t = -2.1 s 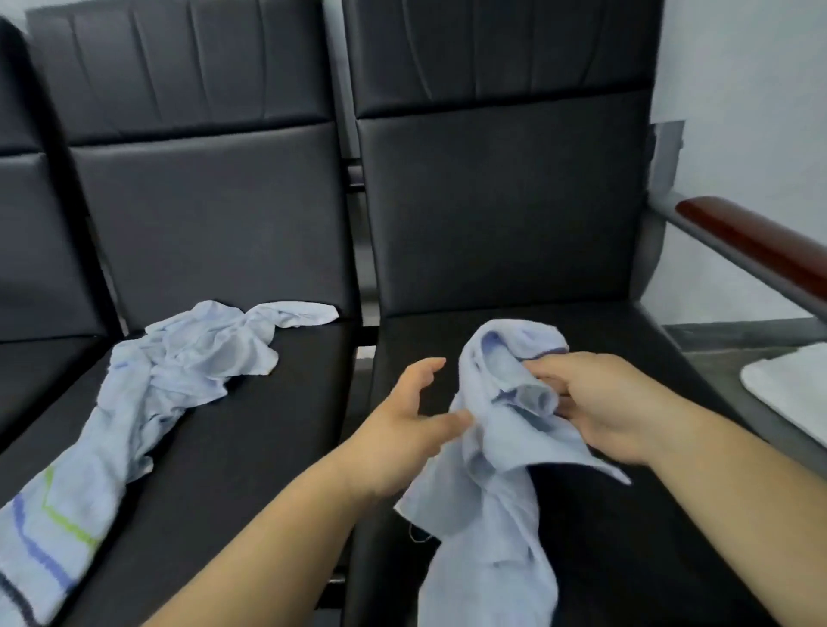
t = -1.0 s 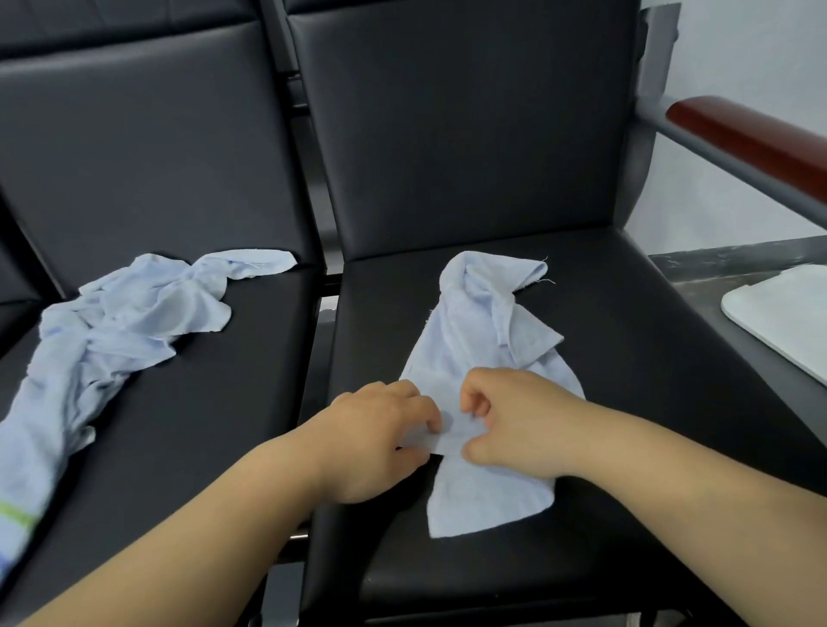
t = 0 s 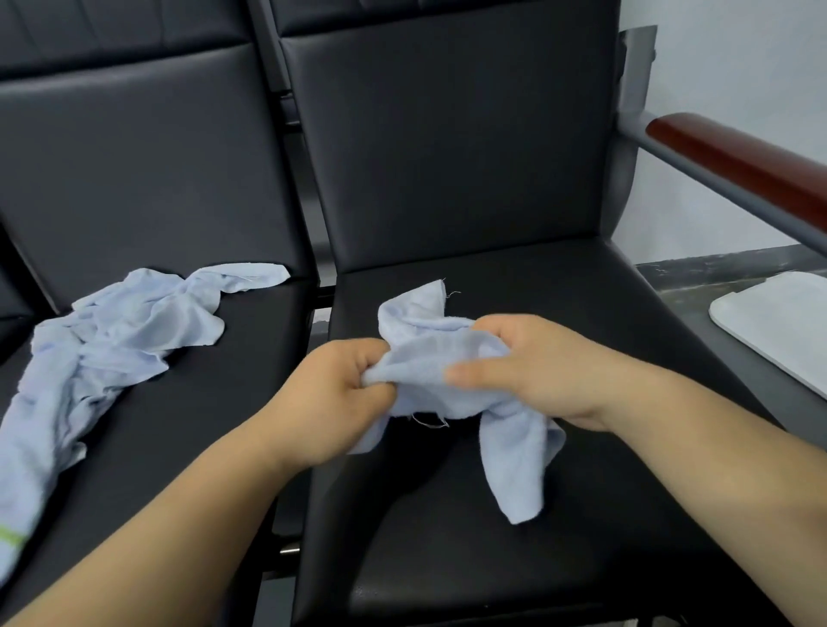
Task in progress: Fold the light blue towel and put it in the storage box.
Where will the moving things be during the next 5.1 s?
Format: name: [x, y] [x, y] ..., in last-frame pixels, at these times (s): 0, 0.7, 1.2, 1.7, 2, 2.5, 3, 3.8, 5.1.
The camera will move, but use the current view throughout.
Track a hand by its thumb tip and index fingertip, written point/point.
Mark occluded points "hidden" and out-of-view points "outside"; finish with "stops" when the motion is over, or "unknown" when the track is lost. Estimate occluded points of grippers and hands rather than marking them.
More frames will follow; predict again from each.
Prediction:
light blue towel: [452, 381] [449, 379] [456, 355] [448, 359] [436, 374] [430, 375] [438, 365] [454, 322] [453, 380]
left hand: [382, 389]/[372, 399] [373, 351]/[395, 355] [420, 385]/[406, 388] [400, 405]/[404, 393] [379, 342]/[389, 347] [383, 335]/[378, 342] [377, 327]/[391, 333] [367, 362]/[368, 309] [387, 432]/[349, 410]
right hand: [442, 377]/[457, 378] [479, 373]/[505, 359] [488, 312]/[477, 328] [489, 367]/[499, 396] [476, 393]/[489, 399] [480, 411]/[495, 400] [489, 410]/[503, 403] [541, 326]/[540, 305] [518, 414]/[542, 389]

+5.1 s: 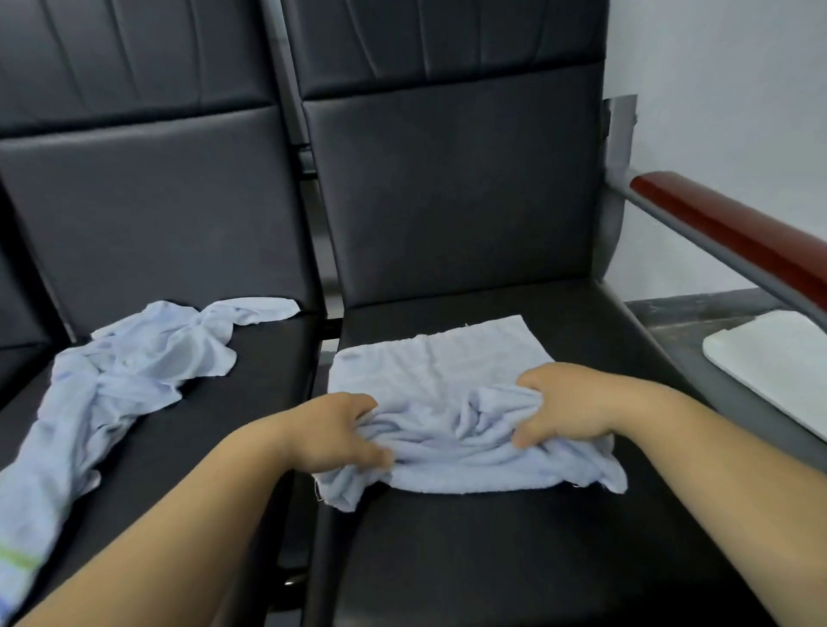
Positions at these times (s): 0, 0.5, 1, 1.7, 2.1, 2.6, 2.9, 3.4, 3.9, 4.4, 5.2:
light blue towel: [455, 414] [467, 489] [466, 520] [469, 512] [470, 510] [470, 508] [467, 506] [456, 505] [456, 262] [456, 431] [458, 427]
left hand: [392, 463]/[357, 441] [383, 497]/[374, 491] [373, 414]/[338, 437] [359, 398]/[346, 411] [357, 394]/[343, 408] [355, 395]/[332, 400] [339, 398]/[327, 404] [293, 397]/[303, 399] [270, 271]/[281, 270] [308, 427]/[305, 426] [327, 374]/[328, 380]
right hand: [515, 447]/[538, 423] [520, 484]/[530, 473] [493, 400]/[537, 430] [537, 382]/[538, 389] [555, 388]/[549, 387] [540, 385]/[550, 389] [550, 378]/[557, 382] [547, 367]/[552, 361] [618, 231]/[610, 234] [589, 399]/[577, 405] [542, 351]/[549, 353]

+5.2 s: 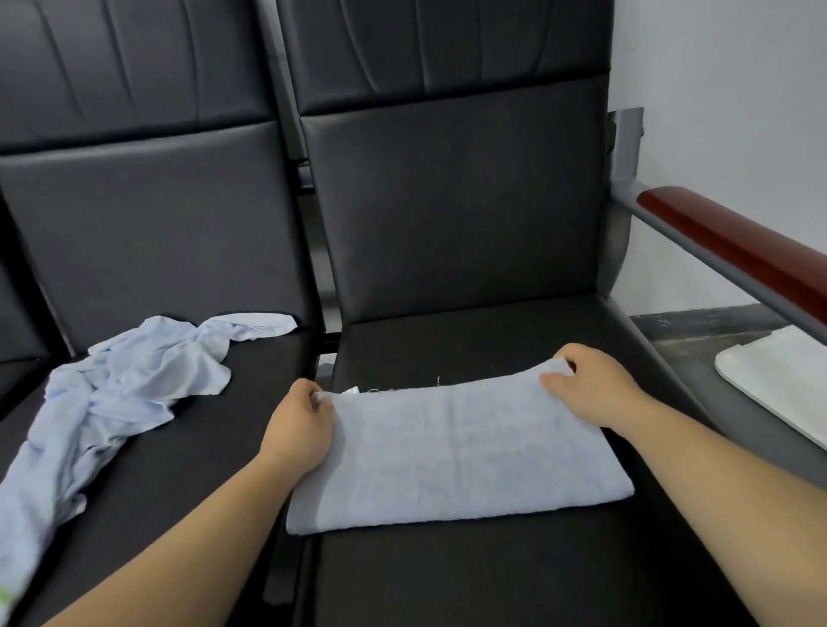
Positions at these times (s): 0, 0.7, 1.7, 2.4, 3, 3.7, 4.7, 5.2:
light blue towel: [455, 455] [473, 453] [479, 462] [463, 463] [454, 560] [456, 466] outside outside
left hand: [320, 396]/[321, 402] [411, 441]/[387, 404] [450, 455]/[437, 421] [431, 554]/[442, 549] [355, 508]/[356, 499] [386, 396]/[378, 392] [806, 382]/[783, 379] outside
right hand: [544, 375]/[552, 377] [529, 384]/[542, 387] [556, 464]/[571, 471] [496, 589]/[488, 517] [504, 499]/[506, 489] [508, 398]/[523, 410] outside outside

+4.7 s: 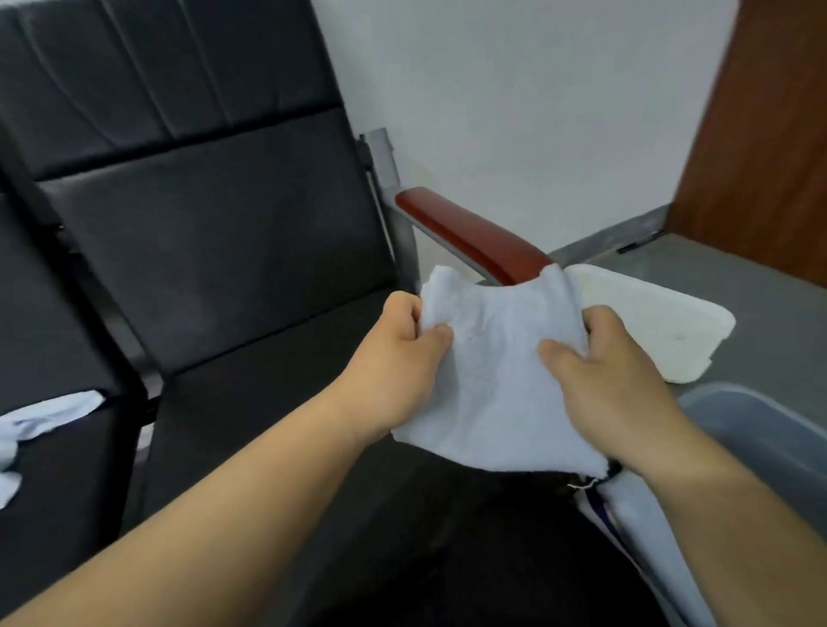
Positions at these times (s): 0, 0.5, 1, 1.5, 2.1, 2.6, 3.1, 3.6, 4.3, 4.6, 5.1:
light blue towel: [501, 372] [750, 517] [726, 532] [748, 494] hidden hidden hidden hidden hidden hidden hidden
light blue towel: [23, 433] [23, 433] [23, 433] [23, 433] [23, 433] [23, 433] outside outside [47, 467] [69, 505] [82, 470]
left hand: [442, 318]/[433, 320] [703, 439]/[689, 430] [679, 488]/[672, 462] [468, 422]/[468, 387] outside outside outside outside outside outside outside
right hand: [544, 332]/[556, 334] [800, 541]/[808, 540] [736, 556]/[802, 568] [514, 399]/[519, 379] outside outside outside outside outside outside outside

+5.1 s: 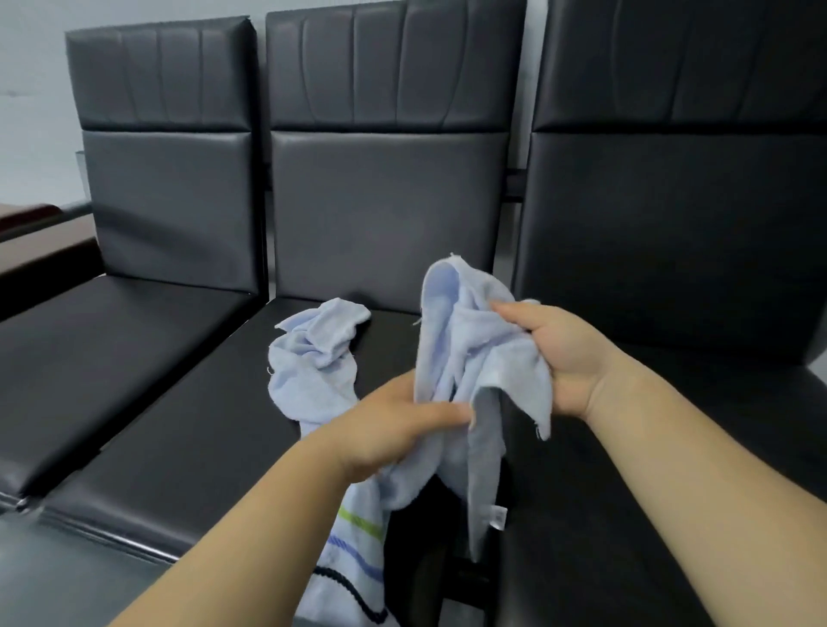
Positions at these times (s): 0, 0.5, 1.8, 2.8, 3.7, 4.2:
light blue towel: [472, 375] [523, 410] [630, 437] [624, 431] [610, 447] [585, 437]
left hand: [466, 412]/[471, 400] [552, 384]/[558, 375] [603, 479]/[624, 469] [652, 447]/[645, 456] [597, 391]/[610, 396] [603, 400]/[608, 412]
right hand: [480, 311]/[461, 325] [637, 311]/[609, 315] [662, 540]/[654, 508] [677, 452]/[652, 451] [694, 495]/[718, 498] [697, 501]/[682, 466]

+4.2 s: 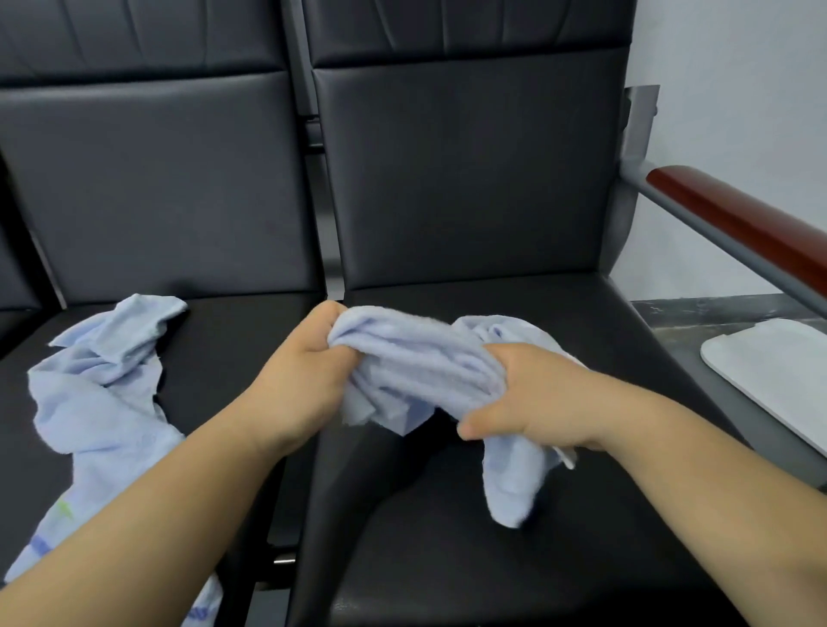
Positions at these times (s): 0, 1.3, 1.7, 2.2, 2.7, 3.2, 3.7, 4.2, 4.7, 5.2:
light blue towel: [452, 378] [439, 383] [448, 382] [450, 381] [443, 329] [453, 297] [477, 456] [479, 520] [472, 514] [468, 508]
left hand: [361, 349]/[367, 360] [380, 423]/[375, 405] [396, 406]/[397, 380] [384, 406]/[375, 394] [344, 313]/[334, 315] [331, 308]/[331, 306] [382, 481]/[373, 462] [385, 465]/[361, 457] [352, 407]/[329, 403] [359, 379]/[359, 390]
right hand: [456, 425]/[453, 393] [485, 383]/[485, 379] [490, 361]/[508, 368] [511, 390]/[522, 389] [519, 298]/[520, 302] [543, 295]/[555, 295] [555, 470]/[566, 457] [562, 474]/[573, 462] [550, 433]/[565, 428] [585, 399]/[603, 406]

